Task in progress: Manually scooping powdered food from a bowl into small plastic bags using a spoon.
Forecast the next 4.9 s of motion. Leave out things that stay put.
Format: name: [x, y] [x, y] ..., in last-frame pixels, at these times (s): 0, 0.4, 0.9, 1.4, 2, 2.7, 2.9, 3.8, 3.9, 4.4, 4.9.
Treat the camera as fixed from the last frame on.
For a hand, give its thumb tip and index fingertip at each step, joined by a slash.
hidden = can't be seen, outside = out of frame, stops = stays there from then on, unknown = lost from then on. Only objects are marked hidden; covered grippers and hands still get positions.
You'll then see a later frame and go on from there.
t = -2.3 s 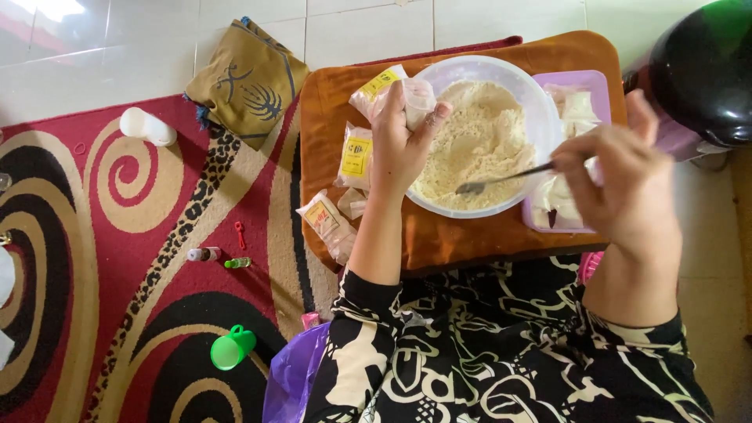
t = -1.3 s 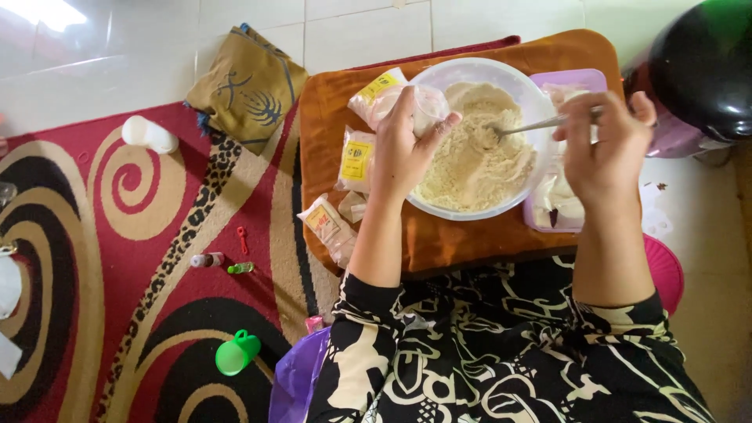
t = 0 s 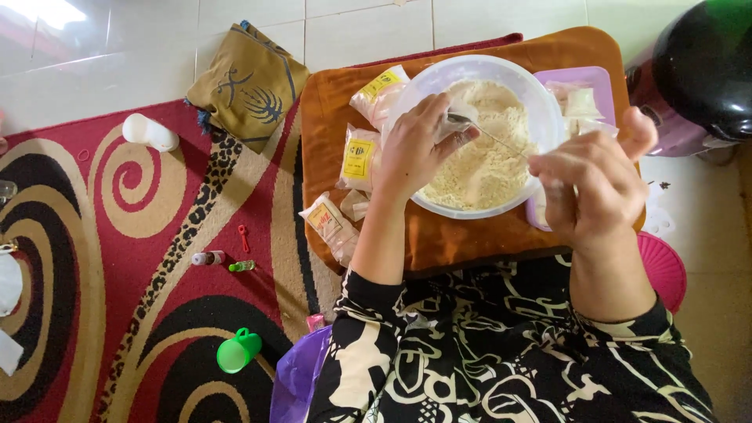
long metal spoon: [508, 145] [549, 116] [555, 117] [569, 110] [585, 99] [500, 139] [559, 155] [551, 107] stops
small clear plastic bag: [456, 120] [425, 106] [433, 108] [440, 111] [452, 116] [452, 113] [446, 114] [448, 115] [452, 117] [463, 123] [462, 124]
left hand: [475, 135]/[454, 102] [444, 108]/[430, 92] [459, 120]/[431, 88] [469, 124]/[435, 102] [475, 135]/[444, 90] [474, 130]/[445, 116] [471, 126]/[444, 115] [462, 136]/[444, 100] [462, 147]/[446, 102] [455, 115]/[455, 106] [447, 111]/[448, 116]
right hand: [555, 167]/[535, 170] [588, 115]/[566, 119] [614, 104]/[591, 107] [643, 99]/[618, 96] [668, 81]/[639, 89] [541, 146]/[523, 154] [634, 144]/[588, 161] [463, 113]/[466, 117] [469, 109]/[474, 116] [480, 106]/[478, 114] [481, 105]/[484, 111]

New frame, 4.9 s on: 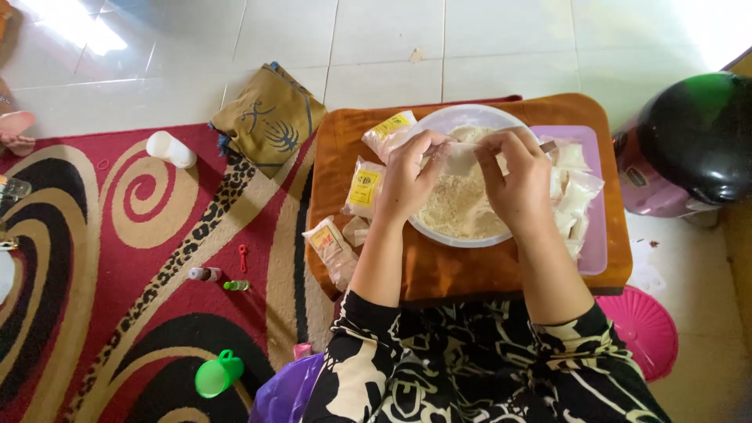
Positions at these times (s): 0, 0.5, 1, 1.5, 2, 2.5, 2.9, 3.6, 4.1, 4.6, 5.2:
small clear plastic bag: [461, 157] [458, 162] [458, 161] [457, 169] [461, 176] [466, 173] [466, 170] [465, 175] [470, 171] [472, 171] [460, 174]
left hand: [448, 145]/[449, 149] [446, 145]/[447, 148] [453, 148]/[449, 145] [458, 165]/[462, 159] [460, 179]/[463, 171] [458, 169]/[460, 165] [455, 160]/[455, 165] [459, 172]/[462, 169] [456, 163]/[458, 165] [460, 161]/[458, 157] [469, 170]/[468, 168]
right hand: [479, 144]/[481, 149] [473, 149]/[477, 154] [474, 159]/[478, 162] [477, 166]/[476, 169] [471, 172]/[474, 171] [483, 167]/[485, 168] [488, 165]/[490, 169] [471, 170]/[475, 169] [486, 162]/[489, 165] [491, 160]/[493, 165] [477, 167]/[479, 169]

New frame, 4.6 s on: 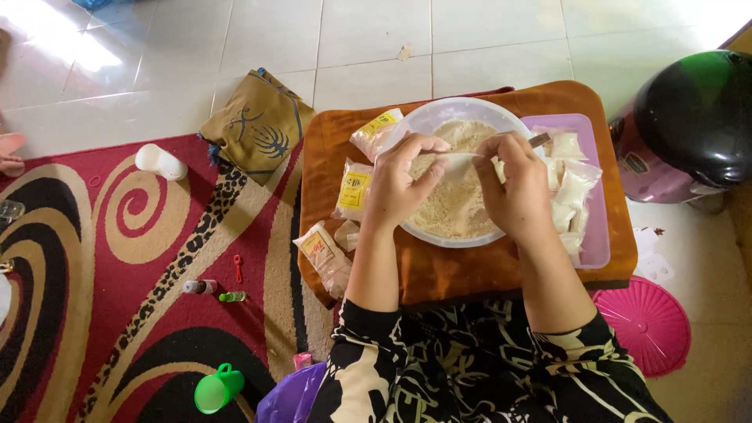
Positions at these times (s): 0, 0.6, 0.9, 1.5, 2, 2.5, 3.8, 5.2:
small clear plastic bag: [458, 167] [447, 171] [445, 172] [448, 168] [454, 171] [587, 210] hidden hidden
small clear plastic bag: [347, 235] [347, 235] [347, 235] [347, 235] [347, 235] hidden [347, 243] [449, 164]
left hand: [444, 158]/[442, 153] [455, 166]/[454, 164] [455, 170]/[454, 166] [438, 155]/[438, 160] [446, 159]/[445, 156] [453, 165]/[449, 162] [353, 250]/[345, 232] [431, 149]/[426, 142]
right hand: [479, 155]/[482, 159] [464, 162]/[467, 165] [460, 166]/[465, 168] [475, 156]/[480, 162] [460, 169]/[470, 170] [613, 200]/[608, 205] [429, 206]/[442, 201] [482, 149]/[483, 153]

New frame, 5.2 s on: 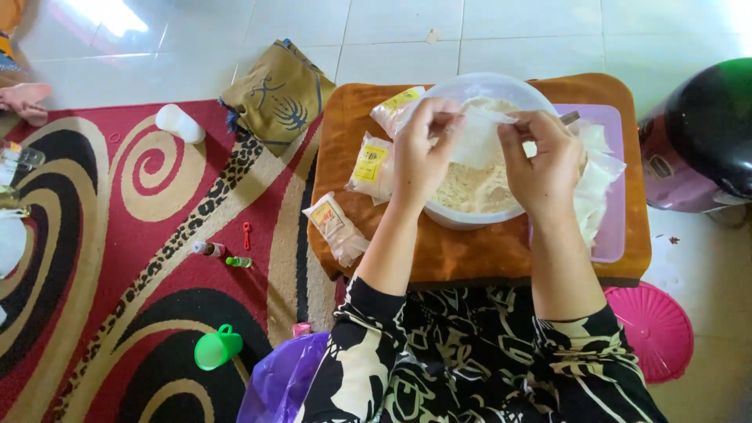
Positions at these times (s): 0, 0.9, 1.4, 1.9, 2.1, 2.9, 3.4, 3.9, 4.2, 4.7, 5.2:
small clear plastic bag: [476, 136] [478, 140] [476, 150] [476, 145] [476, 145] [476, 147] [477, 134] [474, 151] [484, 140] [486, 132] [484, 120]
left hand: [460, 118]/[456, 110] [465, 122]/[459, 122] [463, 124]/[463, 121] [464, 123]/[462, 119] [462, 122]/[462, 120] [474, 127]/[470, 121] [488, 137]/[475, 143] [481, 158]/[471, 164] [490, 152]/[483, 147] [465, 124]/[464, 131] [430, 113]/[424, 99]
right hand: [511, 123]/[511, 127] [507, 123]/[507, 132] [503, 125]/[500, 132] [502, 125]/[498, 134] [504, 125]/[502, 129] [494, 133]/[495, 137] [485, 138]/[485, 146] [501, 143]/[501, 141] [517, 130]/[521, 131] [513, 132]/[526, 123] [523, 128]/[541, 125]

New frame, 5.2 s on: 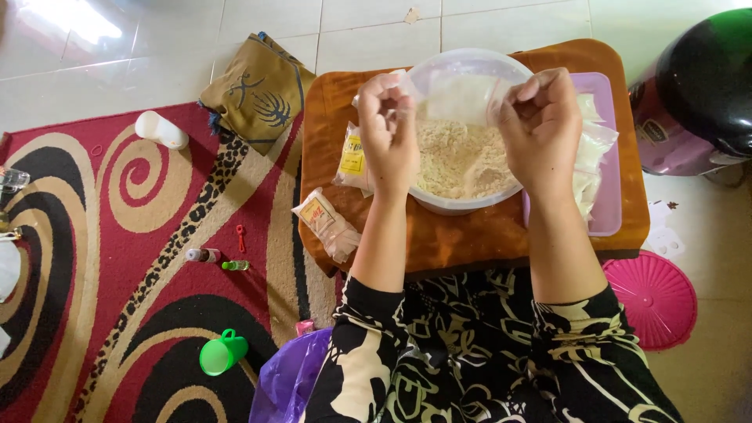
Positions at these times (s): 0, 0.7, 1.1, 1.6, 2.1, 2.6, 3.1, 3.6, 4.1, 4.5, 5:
long metal spoon: [547, 97] [547, 97] [547, 97] [547, 97] [547, 97] [547, 97] [530, 106] [519, 101] [547, 105] [577, 102] [593, 103]
small clear plastic bag: [464, 100] [464, 125] [464, 124] [464, 122] [460, 122] [457, 114] [408, 100] [417, 97] [444, 106] [464, 121] [465, 121]
left hand: [406, 98]/[398, 83] [482, 149]/[478, 102] [481, 146]/[471, 106] [478, 144]/[469, 101] [479, 141]/[472, 104] [477, 128]/[459, 96] [423, 104]/[412, 84] [429, 101]/[418, 80] [463, 113]/[450, 89] [484, 135]/[466, 103] [481, 138]/[465, 99]
right hand: [506, 105]/[525, 100] [480, 119]/[499, 117] [484, 115]/[490, 116] [482, 120]/[465, 128] [470, 122]/[470, 153] [484, 117]/[462, 117] [531, 98]/[539, 91] [546, 69]/[538, 82] [598, 78]/[576, 86] [637, 79]/[613, 89] [670, 75]/[639, 88]

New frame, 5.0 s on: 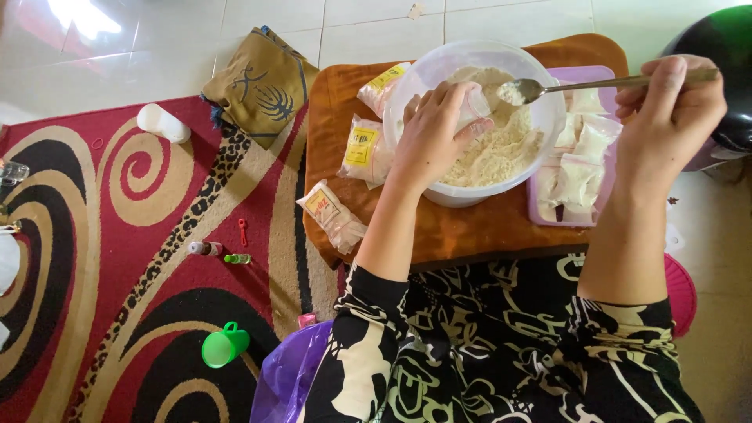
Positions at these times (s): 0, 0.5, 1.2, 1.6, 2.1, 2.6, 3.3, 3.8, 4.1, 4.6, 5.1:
long metal spoon: [605, 83] [535, 117] [523, 117] [580, 97] [601, 91] [539, 112] [521, 110] [584, 92] [591, 90] [595, 93] [557, 107]
small clear plastic bag: [474, 107] [467, 105] [456, 92] [461, 94] [472, 103] [474, 107] [441, 85] [452, 89] [454, 90] [462, 96] [464, 97]
left hand: [490, 124]/[473, 86] [488, 110]/[470, 82] [476, 101]/[458, 72] [482, 105]/[459, 76] [491, 119]/[474, 82] [498, 124]/[483, 88] [457, 87]/[444, 70] [474, 98]/[453, 72] [477, 100]/[456, 75] [482, 107]/[463, 76] [482, 107]/[463, 74]
right hand: [680, 58]/[648, 73] [575, 128]/[562, 129] [549, 91]/[534, 116] [637, 75]/[614, 86] [677, 68]/[649, 79] [585, 100]/[564, 82] [540, 90]/[535, 103] [641, 76]/[623, 82] [646, 75]/[629, 81] [656, 75]/[638, 83] [593, 79]/[579, 93]

